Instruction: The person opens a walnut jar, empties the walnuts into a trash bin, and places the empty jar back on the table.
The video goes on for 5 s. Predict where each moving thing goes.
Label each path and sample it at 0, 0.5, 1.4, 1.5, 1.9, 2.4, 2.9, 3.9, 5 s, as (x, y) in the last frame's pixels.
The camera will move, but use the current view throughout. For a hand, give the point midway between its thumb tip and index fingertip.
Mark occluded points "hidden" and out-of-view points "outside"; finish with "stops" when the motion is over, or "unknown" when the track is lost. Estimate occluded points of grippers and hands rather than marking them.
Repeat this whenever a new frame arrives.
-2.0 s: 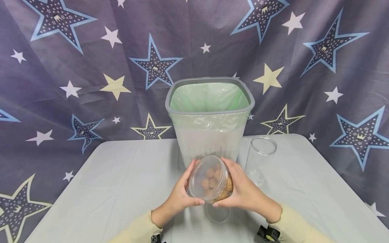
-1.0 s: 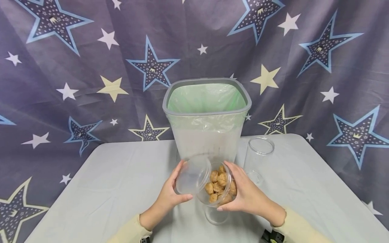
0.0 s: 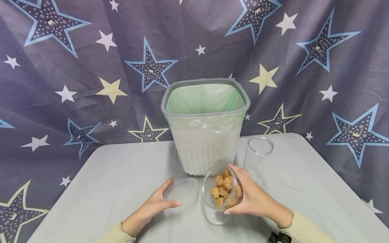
wide clear plastic jar: (222, 188) (223, 188) (228, 182) (230, 181) (243, 170) (261, 147) (273, 122) (276, 88) (254, 70)
bunch of walnuts: (226, 189) (226, 189) (230, 184) (233, 183) (246, 172) (264, 149) (273, 123) (278, 87) (257, 73)
left hand: (173, 189) (173, 193) (171, 179) (171, 174) (160, 152) (155, 127) (160, 99) (172, 92) (169, 96)
right hand: (222, 187) (223, 187) (228, 182) (231, 180) (243, 169) (263, 148) (274, 122) (278, 85) (256, 72)

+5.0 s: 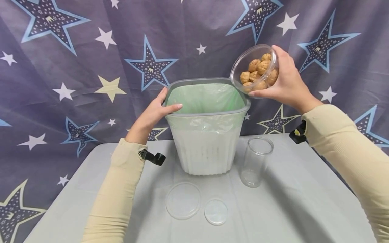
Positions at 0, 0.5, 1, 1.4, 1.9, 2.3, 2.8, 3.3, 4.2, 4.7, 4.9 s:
wide clear plastic jar: (255, 70) (244, 69) (229, 76) (229, 77) (228, 78) (228, 79) (227, 80) stops
bunch of walnuts: (258, 73) (247, 71) (231, 79) (231, 81) (230, 81) (228, 83) (229, 88) (230, 87) (226, 90) (226, 92) (230, 91)
right hand: (257, 72) (244, 73) (228, 78) (229, 80) (228, 80) (226, 81) (226, 82) (227, 81) (224, 84) stops

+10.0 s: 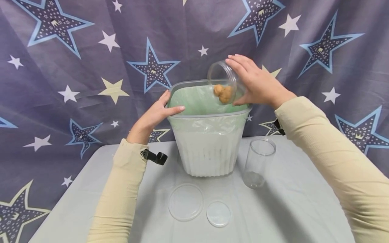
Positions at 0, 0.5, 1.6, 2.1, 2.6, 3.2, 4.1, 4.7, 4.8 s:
wide clear plastic jar: (226, 82) (227, 82) (227, 80) (228, 79) (229, 80) (228, 79) (242, 69) (274, 84) (278, 88)
right hand: (227, 83) (228, 85) (226, 85) (229, 83) (228, 84) (230, 83) (245, 74) (274, 88) (279, 91)

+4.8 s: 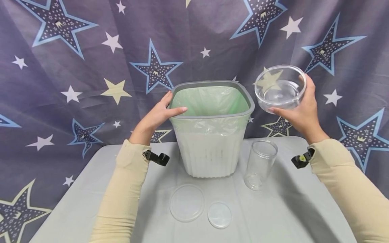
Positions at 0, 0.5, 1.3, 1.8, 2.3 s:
wide clear plastic jar: (280, 89) (295, 111) (285, 140) (277, 152) hidden
right hand: (281, 92) (294, 114) (285, 142) (279, 149) unknown

